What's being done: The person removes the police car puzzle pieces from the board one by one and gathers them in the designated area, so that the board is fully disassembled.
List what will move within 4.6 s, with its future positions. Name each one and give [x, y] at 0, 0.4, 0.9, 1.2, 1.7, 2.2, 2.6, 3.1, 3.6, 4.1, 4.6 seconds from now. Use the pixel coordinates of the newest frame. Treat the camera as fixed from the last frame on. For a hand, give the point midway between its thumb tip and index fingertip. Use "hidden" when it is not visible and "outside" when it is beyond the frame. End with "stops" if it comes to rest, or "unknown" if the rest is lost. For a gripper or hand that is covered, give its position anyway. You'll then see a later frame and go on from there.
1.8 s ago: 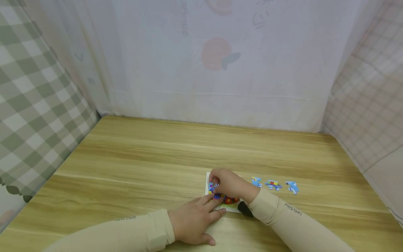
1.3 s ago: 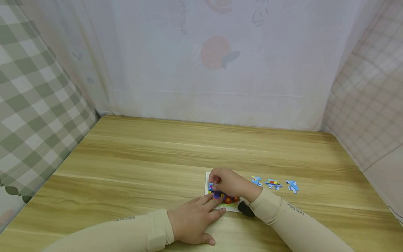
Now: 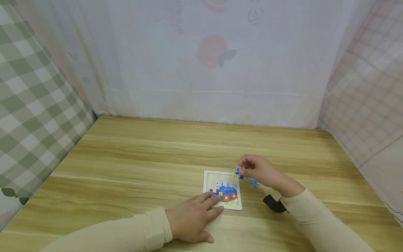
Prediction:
purple, blue and yellow puzzle piece: [239, 173] [249, 177] [254, 186] [257, 192] [257, 195] stops
right hand: [243, 171] [253, 175] [258, 185] [261, 190] [260, 194] [260, 194] [259, 195] [258, 195] [259, 196] [257, 190] [244, 182]

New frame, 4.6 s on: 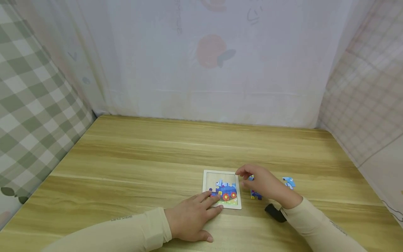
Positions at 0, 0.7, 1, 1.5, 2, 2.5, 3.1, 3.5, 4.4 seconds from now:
right hand: [243, 182] [227, 184] [225, 187] [224, 190] [224, 190] [224, 190] [224, 189] [224, 189] [227, 184]

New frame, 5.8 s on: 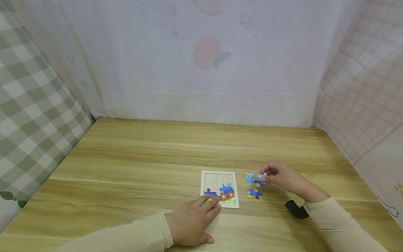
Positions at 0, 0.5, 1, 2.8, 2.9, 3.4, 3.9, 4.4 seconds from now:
blue puzzle piece with cartoon eye: [258, 181] [270, 189] [271, 195] stops
right hand: [265, 180] [273, 187] [273, 192] [271, 193] [271, 194] [270, 193] [251, 185] [235, 186]

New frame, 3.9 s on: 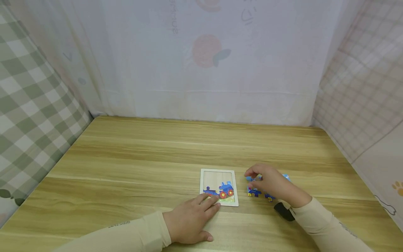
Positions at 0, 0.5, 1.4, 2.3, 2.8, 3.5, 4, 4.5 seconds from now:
blue car-rear puzzle piece: [226, 186] [226, 186] [224, 186] [225, 186] [233, 185] [260, 182] [280, 186] [287, 192]
right hand: [251, 183] [234, 185] [226, 189] [228, 186] [236, 183] [265, 181] [282, 184] [289, 190]

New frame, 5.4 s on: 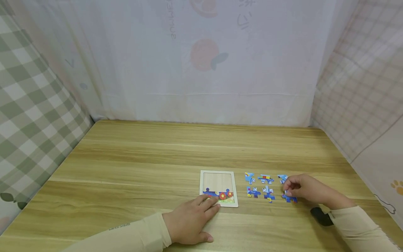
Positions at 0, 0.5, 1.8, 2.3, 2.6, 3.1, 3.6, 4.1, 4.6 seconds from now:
left hand: [221, 225] [221, 224] [221, 226] [221, 228] [221, 228] [223, 231] [223, 232] stops
right hand: [291, 195] [290, 196] [274, 185] [249, 184] [236, 185] [221, 189] [214, 193] [212, 196] [211, 196]

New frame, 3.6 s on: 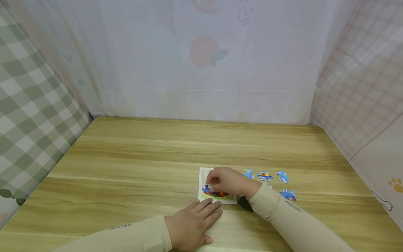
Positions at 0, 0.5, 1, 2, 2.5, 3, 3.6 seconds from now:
purple and yellow-green corner puzzle piece: [207, 192] [207, 192] [207, 192] [207, 191] [207, 188] [222, 181] [242, 183]
right hand: [213, 190] [212, 193] [211, 193] [211, 194] [211, 188] [227, 180] [245, 182]

